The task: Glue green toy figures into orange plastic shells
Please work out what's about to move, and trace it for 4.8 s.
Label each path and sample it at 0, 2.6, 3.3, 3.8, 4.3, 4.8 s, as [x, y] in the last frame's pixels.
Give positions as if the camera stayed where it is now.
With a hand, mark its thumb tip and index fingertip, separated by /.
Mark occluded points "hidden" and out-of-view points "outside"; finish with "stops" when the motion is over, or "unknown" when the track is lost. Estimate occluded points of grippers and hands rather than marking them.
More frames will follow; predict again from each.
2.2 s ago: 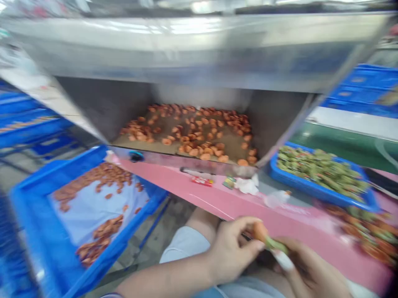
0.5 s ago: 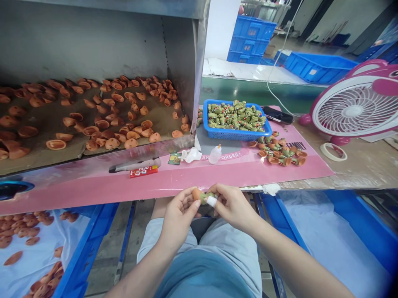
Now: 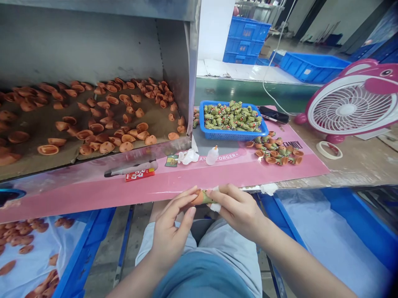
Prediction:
clear glue bottle: [213, 156] [213, 156] [220, 217] [207, 222] stops
red lighter: [140, 175] [146, 174] [175, 231] [192, 216] [199, 212] [198, 210]
left hand: [193, 209]/[197, 196] [143, 178]/[149, 168] [177, 232]/[178, 223] [197, 206]/[198, 209] [200, 210]/[198, 213] [199, 209]/[197, 213]
right hand: [220, 202]/[206, 196] [222, 176]/[219, 172] [219, 225]/[217, 212] [204, 221]/[204, 221] [203, 226]/[204, 226] [203, 227]/[205, 228]

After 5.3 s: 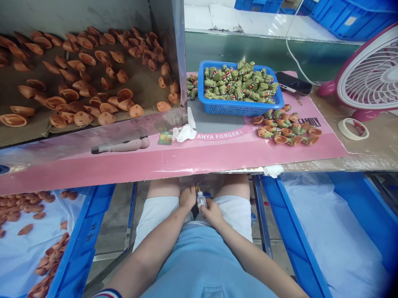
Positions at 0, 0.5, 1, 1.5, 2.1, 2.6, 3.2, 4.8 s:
red lighter: [196, 189] [196, 189] [196, 189] [197, 189] [197, 188] [192, 191] [184, 197] hidden

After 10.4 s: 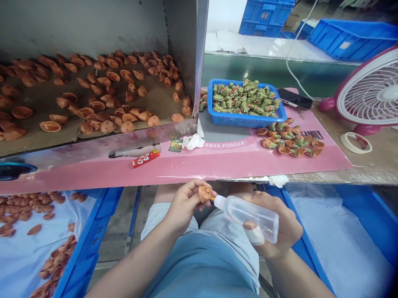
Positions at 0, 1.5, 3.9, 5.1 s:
clear glue bottle: [249, 216] [257, 211] [214, 141] [214, 141]
orange plastic shell: [205, 194] [205, 194] [169, 171] [200, 193]
green toy figure: hidden hidden [227, 79] [219, 180]
left hand: [209, 192]/[209, 189] [211, 191]/[211, 190] [175, 165]/[176, 166] [206, 193]/[204, 191]
right hand: [242, 221]/[248, 204] [251, 216]/[258, 196] [228, 76]/[231, 71] [223, 186]/[219, 175]

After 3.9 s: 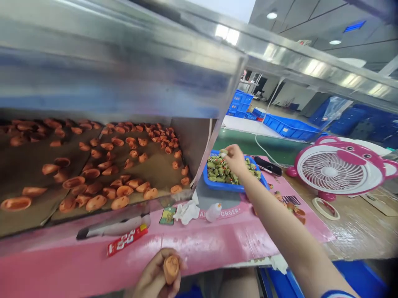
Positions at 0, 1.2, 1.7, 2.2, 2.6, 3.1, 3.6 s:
orange plastic shell: [171, 268] outside outside outside outside outside outside
green toy figure: [223, 154] outside outside outside outside outside outside
left hand: [180, 258]/[179, 256] outside outside outside outside outside outside
right hand: [225, 152]/[226, 148] outside/[243, 295] outside outside outside outside outside

